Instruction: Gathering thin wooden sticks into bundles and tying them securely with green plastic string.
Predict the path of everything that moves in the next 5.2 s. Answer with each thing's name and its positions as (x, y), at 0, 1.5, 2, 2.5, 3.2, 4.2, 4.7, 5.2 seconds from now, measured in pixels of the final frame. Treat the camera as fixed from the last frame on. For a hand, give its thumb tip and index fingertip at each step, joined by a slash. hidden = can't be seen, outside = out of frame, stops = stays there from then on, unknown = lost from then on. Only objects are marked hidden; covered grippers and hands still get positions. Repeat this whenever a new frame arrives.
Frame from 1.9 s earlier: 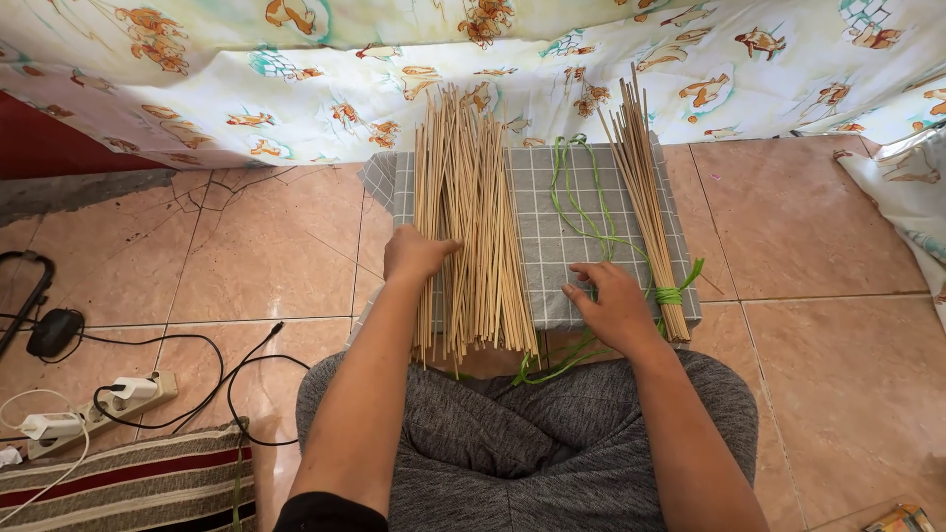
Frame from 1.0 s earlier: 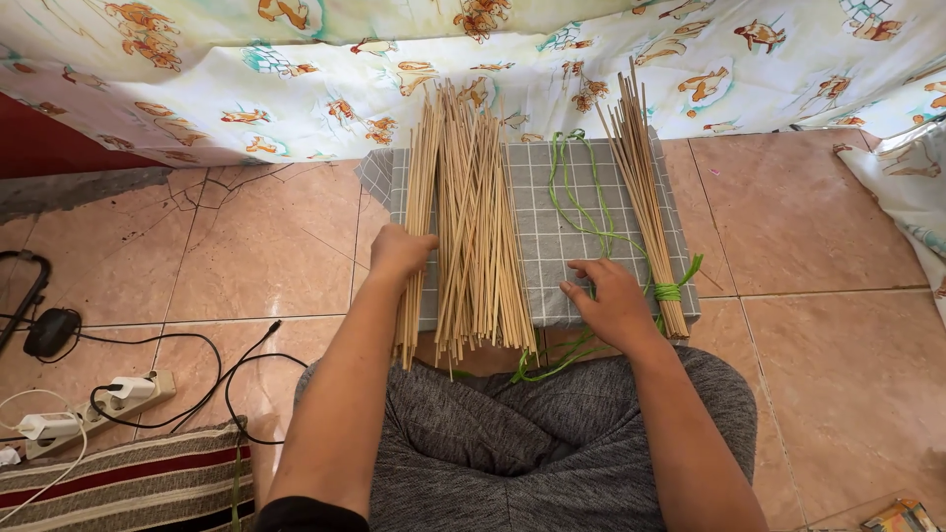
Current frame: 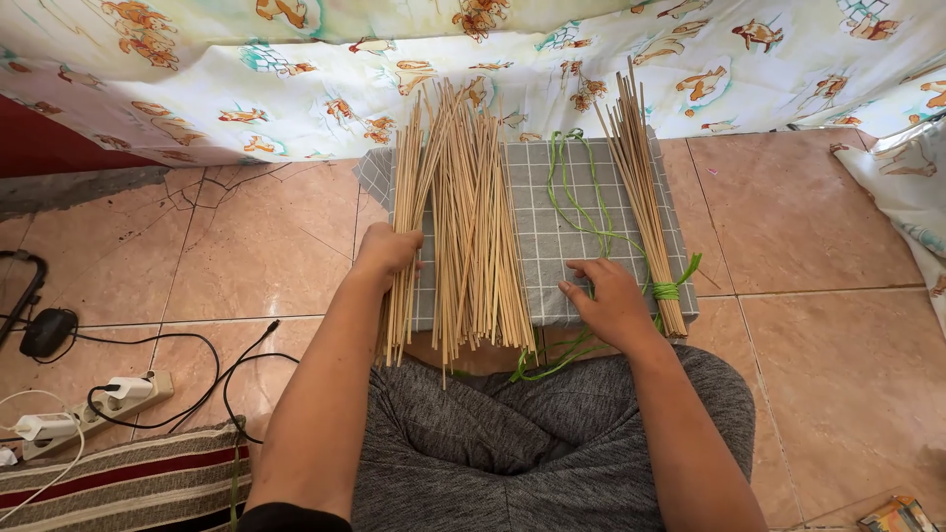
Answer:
bundle of thin wooden sticks: (405, 222) (657, 133) (655, 131) (660, 132) (644, 126) (647, 203) (609, 216) (611, 216)
left hand: (415, 243)/(410, 243) (602, 242)/(593, 238) (596, 243)/(586, 254) (587, 234)/(592, 231) (590, 247)/(580, 249) (460, 237)/(441, 226) (469, 231)/(453, 244) (461, 241)/(449, 248)
right hand: (565, 285)/(568, 267) (561, 180)/(570, 157) (558, 182)/(580, 150) (587, 160)/(593, 163) (562, 185)/(569, 177) (593, 249)/(589, 238) (562, 266)/(560, 258) (564, 266)/(562, 257)

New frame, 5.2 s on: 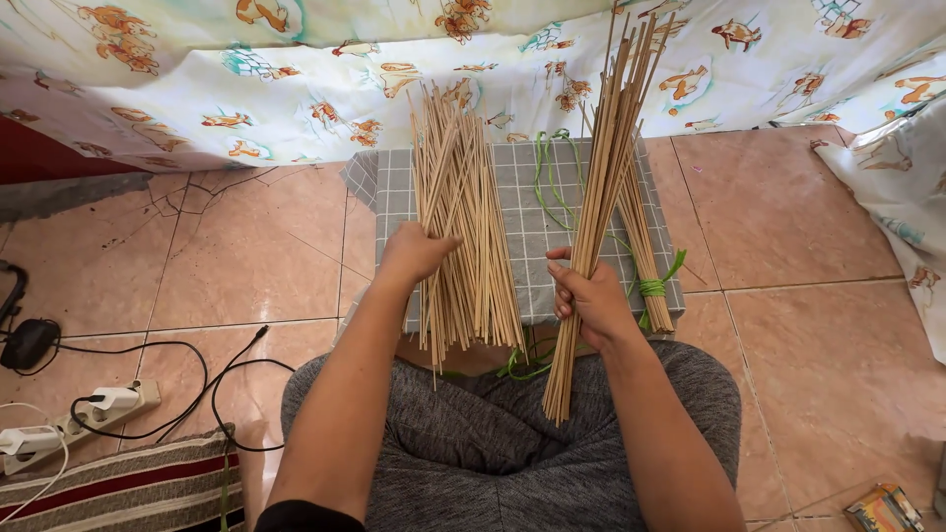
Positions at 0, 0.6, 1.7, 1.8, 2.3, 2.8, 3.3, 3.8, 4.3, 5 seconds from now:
bundle of thin wooden sticks: (594, 216) (590, 215) (657, 179) (667, 166) (662, 153) (642, 152) (656, 153) (685, 128) (633, 136) (653, 133)
small handful of wooden sticks: (435, 222) (447, 196) (489, 153) (516, 143) (562, 134) hidden hidden hidden hidden hidden
left hand: (448, 243)/(436, 250) (438, 245)/(431, 253) (494, 209)/(510, 234) (530, 203)/(552, 210) (559, 219)/(574, 217) (563, 230)/(584, 211) (588, 266)/(561, 232) (597, 243)/(583, 232) (579, 226)/(565, 249) (585, 252)/(572, 252)
right hand: (550, 266)/(548, 257) (547, 265)/(547, 256) (585, 209)/(584, 197) (587, 188)/(585, 178) (581, 186)/(567, 188) (546, 199)/(558, 179) (566, 189)/(556, 212) (584, 162)/(599, 128) (546, 184)/(566, 160) (565, 182)/(568, 177)

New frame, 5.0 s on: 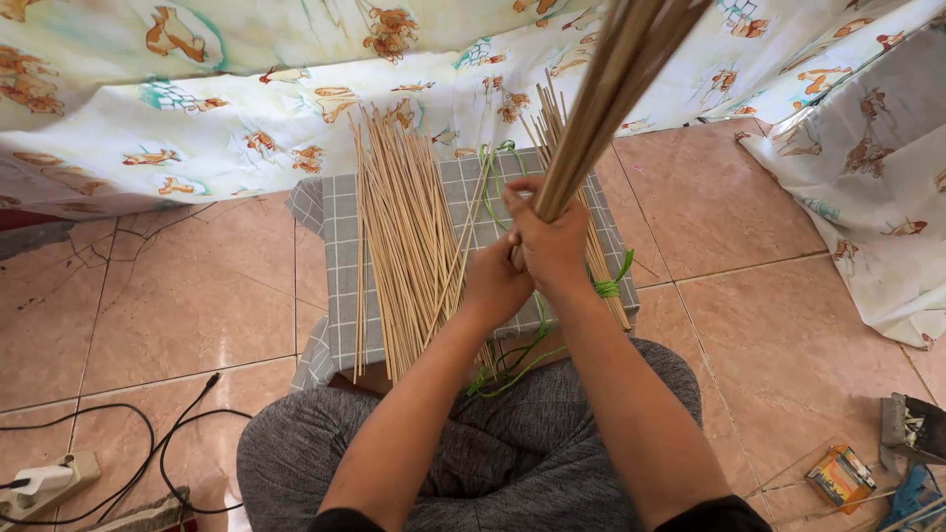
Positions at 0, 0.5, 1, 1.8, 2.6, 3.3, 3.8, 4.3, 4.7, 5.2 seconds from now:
bundle of thin wooden sticks: (585, 140) (582, 164) (571, 182) (655, 203) (608, 181) (591, 181) (583, 183) (583, 198) (546, 202) (530, 214)
pair of thin wooden sticks: (467, 232) (467, 232) (467, 232) (462, 219) (481, 172) hidden hidden hidden hidden hidden
left hand: (536, 261)/(525, 262) (566, 297)/(557, 300) (551, 332)/(537, 343) (465, 254)/(445, 249) (498, 230)/(495, 224) (504, 262)/(512, 251) (538, 333)/(531, 311) (535, 373)/(528, 312) (536, 348)/(529, 353) (538, 362)/(525, 362)
right hand: (508, 195)/(511, 190) (522, 222)/(537, 166) (503, 247)/(506, 222) (546, 237)/(553, 232) (510, 227)/(516, 219) (495, 236)/(500, 235) (500, 240)/(498, 245) (520, 223)/(519, 220) (491, 249)/(505, 218) (483, 248)/(489, 235)

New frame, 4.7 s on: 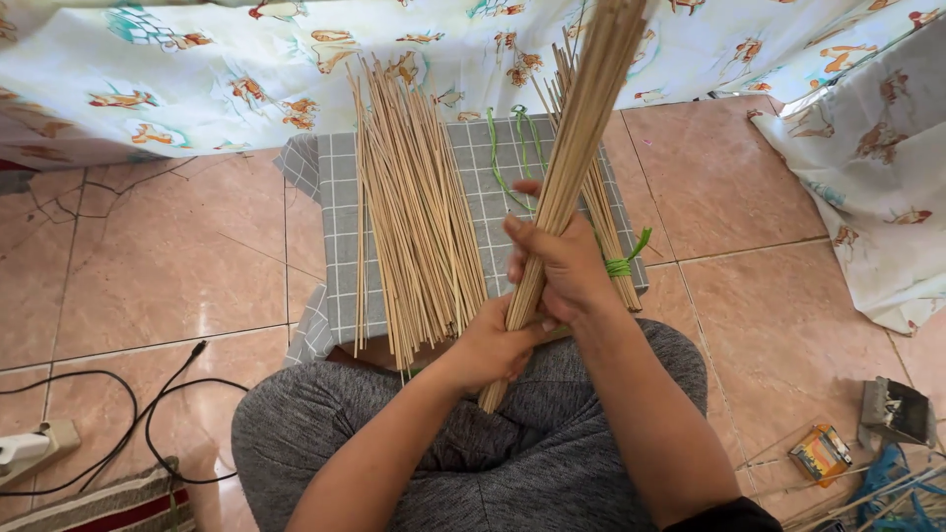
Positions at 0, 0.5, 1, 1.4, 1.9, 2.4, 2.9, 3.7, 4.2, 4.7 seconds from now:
bundle of thin wooden sticks: (568, 170) (549, 182) (432, 195) (439, 188) (430, 168) (439, 163) (460, 161) (300, 187) (293, 196) (239, 313)
green plastic string: (510, 198) (510, 198) (553, 224) (560, 246) (509, 340) (513, 348) (499, 322) (491, 348) (480, 374) (465, 329)
left hand: (549, 324)/(541, 328) (551, 338)/(536, 337) (470, 271)/(483, 294) (477, 277)/(490, 294) (473, 244)/(490, 251) (479, 266)/(486, 279) (490, 264)/(491, 285) (402, 235)/(454, 224) (462, 269)/(460, 293) (466, 371)/(433, 334)
right hand: (509, 218)/(522, 186) (498, 217)/(503, 203) (602, 238)/(600, 232) (567, 218)/(567, 209) (541, 365)/(526, 347) (544, 375)/(528, 358) (506, 244)/(508, 200) (468, 303)/(451, 288) (448, 332)/(442, 328) (462, 339)/(474, 323)

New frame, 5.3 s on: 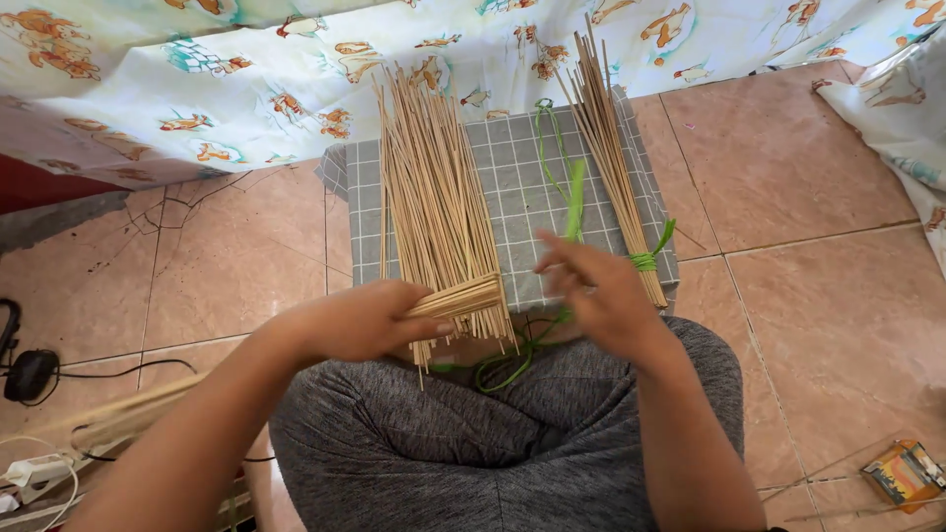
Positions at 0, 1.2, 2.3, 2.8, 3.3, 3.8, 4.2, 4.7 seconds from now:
bundle of thin wooden sticks: (281, 352) (285, 344) (266, 372) (250, 344) (252, 377) (289, 392) (259, 366) (267, 335)
green plastic string: (559, 313) (475, 280) (523, 330) (475, 329) (511, 325) (544, 388) (514, 401) (512, 389)
left hand: (438, 322)/(421, 339) (483, 288)/(463, 287) (495, 364)/(477, 349) (444, 343)/(427, 326) (475, 342)/(455, 342) (493, 397)/(477, 382) (487, 392)/(459, 381) (467, 385)/(461, 379)
right hand: (559, 273)/(533, 233) (493, 295)/(516, 232) (535, 274)/(542, 285) (550, 378)/(534, 362) (525, 378)/(530, 387) (531, 319)/(520, 319) (587, 352)/(580, 349) (607, 396)/(586, 385)

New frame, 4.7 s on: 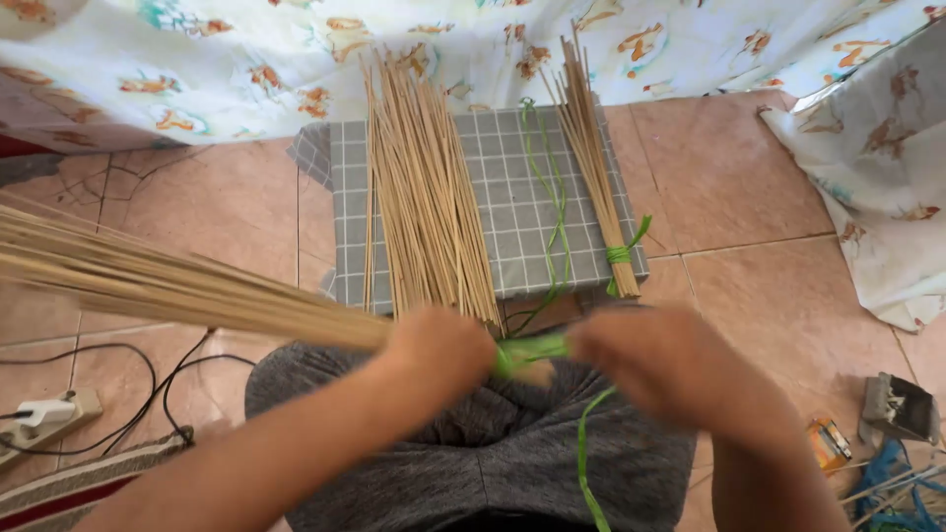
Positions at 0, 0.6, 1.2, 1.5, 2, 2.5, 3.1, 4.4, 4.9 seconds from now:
bundle of thin wooden sticks: (259, 306) (299, 379) (290, 367) (255, 350) (324, 396) (404, 440) (459, 370) stops
green plastic string: (510, 358) (547, 379) (528, 354) (491, 333) (488, 293) (505, 323) (505, 253) (496, 271) (487, 268)
left hand: (457, 361)/(451, 357) (503, 391)/(479, 390) (496, 371)/(466, 375) (444, 340)/(436, 333) (498, 303)/(476, 293) (523, 353)/(504, 327) (509, 262)/(502, 241) (497, 259)/(497, 254) (499, 246)/(498, 230)
right hand: (597, 362)/(579, 353) (543, 338)/(535, 342) (520, 323)/(511, 324) (561, 380)/(551, 365) (538, 316)/(529, 338) (515, 320)/(523, 331) (513, 235)/(506, 256) (503, 246)/(507, 230) (497, 235)/(487, 246)

